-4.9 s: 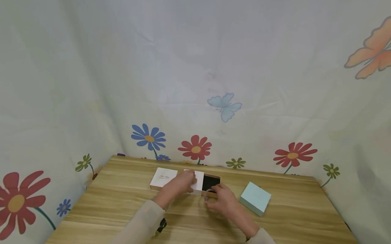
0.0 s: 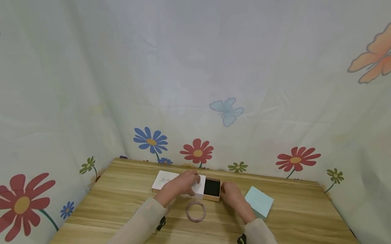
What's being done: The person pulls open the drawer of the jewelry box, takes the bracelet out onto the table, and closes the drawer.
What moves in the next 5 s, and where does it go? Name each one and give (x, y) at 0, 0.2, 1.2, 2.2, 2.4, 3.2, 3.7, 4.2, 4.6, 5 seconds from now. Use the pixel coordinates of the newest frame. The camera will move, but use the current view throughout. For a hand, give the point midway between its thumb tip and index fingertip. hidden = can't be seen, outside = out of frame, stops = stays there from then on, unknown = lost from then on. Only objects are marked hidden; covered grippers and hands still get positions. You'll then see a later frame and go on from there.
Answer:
right hand: (218, 190) (217, 189) (217, 188) (216, 187) (216, 187) (210, 186) (204, 186) stops

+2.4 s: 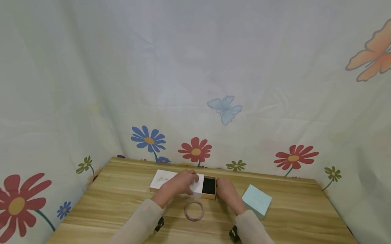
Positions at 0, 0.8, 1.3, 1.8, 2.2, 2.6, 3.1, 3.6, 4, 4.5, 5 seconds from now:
right hand: (214, 185) (208, 185) (202, 185) (201, 185) (201, 185) (201, 186) (201, 185) (203, 188) (205, 189) stops

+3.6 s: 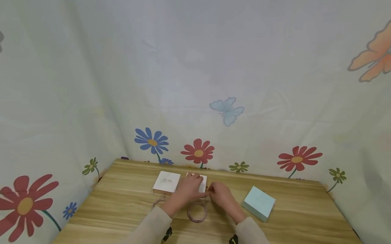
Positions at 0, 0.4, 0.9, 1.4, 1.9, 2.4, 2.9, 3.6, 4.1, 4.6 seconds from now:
left hand: (201, 187) (201, 186) (201, 186) (200, 186) (198, 188) (197, 189) (195, 189) (192, 187) (191, 187) (196, 188)

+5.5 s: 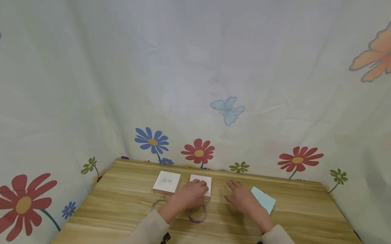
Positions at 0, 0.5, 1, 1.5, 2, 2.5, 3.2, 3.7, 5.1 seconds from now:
light blue drawer jewelry box: (260, 203) (260, 203) (259, 204) (259, 203) (259, 203) (259, 203) (256, 203) (252, 200) (237, 192)
left hand: (201, 194) (222, 205) (241, 210) (258, 212) (258, 213) (262, 214) (259, 210) (245, 206) (234, 197)
right hand: (222, 187) (238, 185) (252, 184) (256, 184) (257, 185) (257, 186) (261, 191) (259, 192) (248, 193)

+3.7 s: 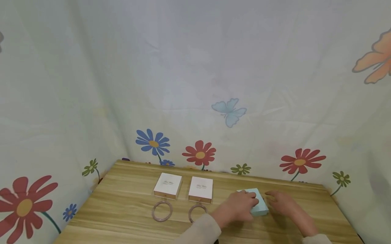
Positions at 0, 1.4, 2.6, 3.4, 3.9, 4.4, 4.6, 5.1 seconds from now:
light blue drawer jewelry box: (253, 203) (239, 194) (239, 194) (238, 194) (239, 194) (241, 195) stops
left hand: (246, 208) (235, 199) stops
right hand: (260, 194) (249, 195) (244, 195) (245, 195) (245, 195) (249, 196) (250, 197) (255, 198)

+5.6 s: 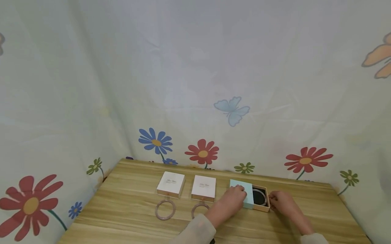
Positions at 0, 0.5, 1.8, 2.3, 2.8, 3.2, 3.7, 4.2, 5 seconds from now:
right hand: (263, 198) (263, 198) (266, 197) (267, 198) (267, 198) (267, 198) (267, 197) (257, 192) unknown

